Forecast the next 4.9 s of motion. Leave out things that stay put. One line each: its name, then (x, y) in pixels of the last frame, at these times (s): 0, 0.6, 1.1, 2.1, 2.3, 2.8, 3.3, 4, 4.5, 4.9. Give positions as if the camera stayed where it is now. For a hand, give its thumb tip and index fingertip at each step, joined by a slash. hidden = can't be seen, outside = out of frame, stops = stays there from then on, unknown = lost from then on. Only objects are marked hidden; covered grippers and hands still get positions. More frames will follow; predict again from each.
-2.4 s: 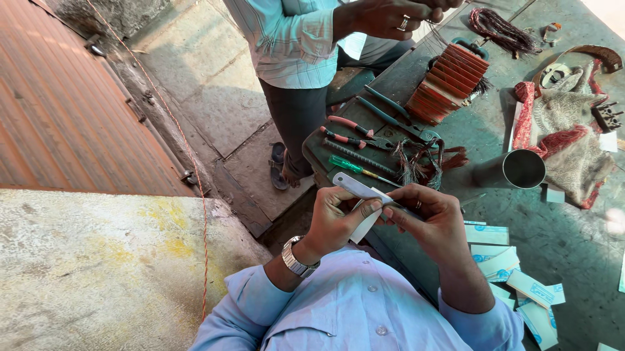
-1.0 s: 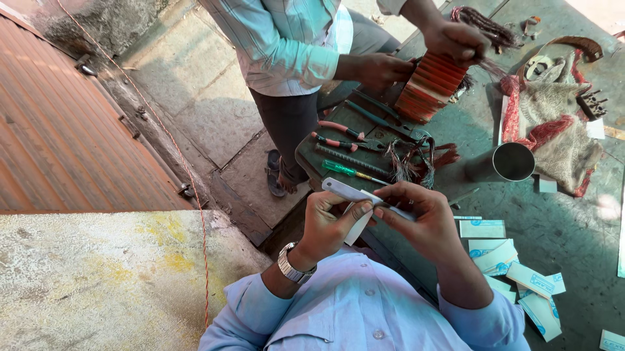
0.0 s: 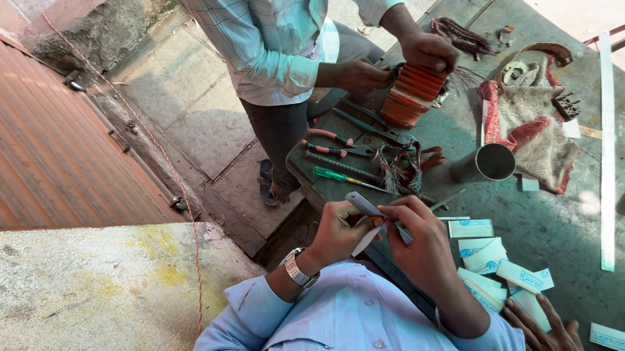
short steel ruler: (379, 215) (394, 226) (419, 252) (504, 350) outside (494, 335) (476, 323) (510, 346) outside (506, 347)
white insulation paper piece with blue print: (367, 237) (388, 259) (406, 277) (466, 333) (478, 345) (465, 324) (452, 314) (472, 337) (471, 343) (465, 339)
left hand: (380, 218)/(383, 217) (398, 231)/(401, 230) (422, 267)/(426, 261) (493, 337)/(500, 337) (483, 336)/(492, 339) (470, 314)/(469, 312) (460, 302)/(457, 298) (479, 331)/(479, 328) (479, 329)/(475, 325) (481, 328)/(475, 323)
right hand: (390, 224)/(381, 208) (403, 253)/(404, 220) (428, 275)/(438, 238) outside outside (478, 327)/(486, 329) (468, 312)/(473, 315) (485, 342)/(480, 333) (493, 343)/(483, 338) (484, 338)/(479, 333)

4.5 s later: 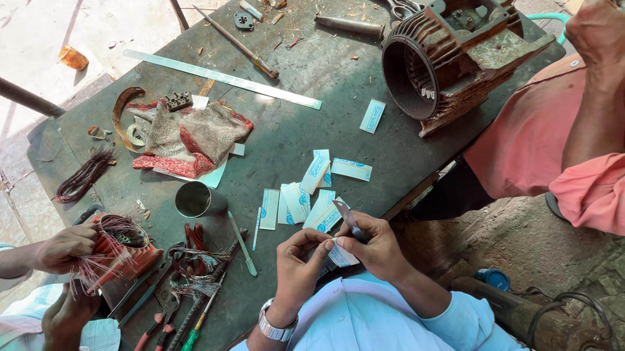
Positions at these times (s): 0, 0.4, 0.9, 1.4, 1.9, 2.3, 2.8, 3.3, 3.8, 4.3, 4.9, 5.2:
short steel ruler: (351, 220) (346, 222) (358, 215) (369, 224) (369, 214) (360, 210) (364, 214) (360, 201) (368, 203) (339, 218) (342, 202) (352, 188)
white insulation paper piece with blue print: (341, 254) (338, 259) (341, 249) (341, 250) (342, 250) (343, 248) (340, 240) (338, 249) (342, 241) (338, 240) (343, 227) (357, 216)
left hand: (331, 243)/(330, 242) (330, 242)/(328, 243) (334, 241)/(334, 236) (337, 241)/(331, 237) (339, 241)/(338, 237) (342, 242)/(337, 237) (341, 238)/(336, 230) (331, 236)/(336, 236) (337, 234)/(337, 229) (331, 231)/(329, 230) (344, 218)/(338, 217) (355, 205)/(352, 204)
right hand: (338, 241)/(338, 241) (335, 245)/(336, 241) (343, 234)/(344, 232) (344, 243)/(347, 235) (347, 237)/(348, 232) (349, 236)/(345, 235) (346, 231)/(348, 229) (348, 232)/(347, 232) (350, 224)/(345, 223) (344, 224)/(332, 213) (354, 217)/(337, 202) (363, 207)/(347, 191)

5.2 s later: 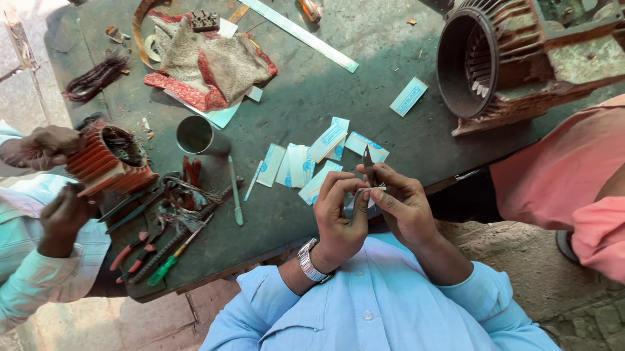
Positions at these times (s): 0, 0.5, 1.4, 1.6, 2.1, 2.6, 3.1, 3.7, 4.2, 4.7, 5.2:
short steel ruler: (369, 170) (376, 163) (385, 169) (359, 168) (313, 184) (315, 183) (311, 206) (337, 191) (352, 190) (349, 193) (368, 178)
white insulation paper piece with blue print: (365, 200) (381, 200) (328, 195) (328, 204) (316, 216) (305, 218) (296, 233) (311, 216) (322, 210) (322, 211) (330, 177)
left hand: (368, 190)/(364, 187) (379, 186)/(378, 178) (317, 187)/(319, 185) (319, 191)/(320, 186) (313, 201)/(313, 197) (289, 201)/(289, 195) (300, 223)/(300, 214) (318, 217)/(320, 198) (332, 212)/(335, 201) (326, 213)/(329, 181) (331, 210)/(338, 209)
right hand: (375, 192)/(363, 170) (385, 179)/(368, 164) (394, 179)/(377, 168) (363, 183)/(351, 166) (319, 204)/(304, 176) (324, 198)/(312, 176) (308, 228)/(308, 205) (328, 209)/(332, 185) (348, 212)/(351, 185) (353, 216)/(351, 191) (354, 203)/(362, 177)

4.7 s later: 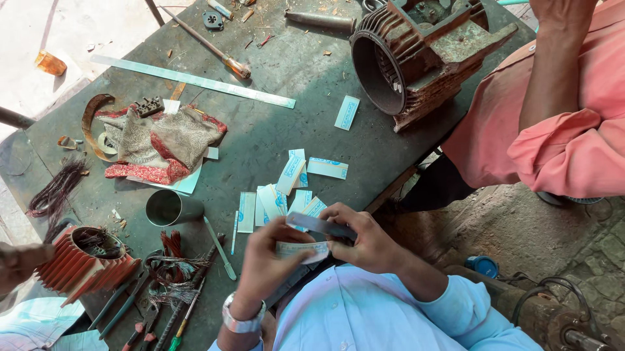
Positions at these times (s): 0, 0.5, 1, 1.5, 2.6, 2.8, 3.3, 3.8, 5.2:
short steel ruler: (320, 226) (332, 207) hidden hidden hidden hidden (331, 241) (331, 227) (336, 210)
white insulation paper piece with blue print: (302, 252) (300, 218) (303, 214) (308, 221) (313, 216) (320, 222) (311, 236) (317, 267) (281, 257)
left hand: (306, 252)/(299, 222) (311, 247)/(317, 245) (318, 237)/(323, 237) (325, 241)/(328, 241) (318, 244)/(324, 243) (323, 252)/(320, 256) (310, 258)/(316, 266) (312, 254)/(312, 251) (258, 243)/(268, 247)
right hand: (331, 246)/(322, 224) (328, 234)/(327, 208) (328, 239)/(312, 216) (328, 233)/(312, 229) (335, 238)/(322, 216) (337, 244)/(324, 233) (333, 259)/(319, 236) (328, 246)/(322, 218) (337, 227)/(325, 201)

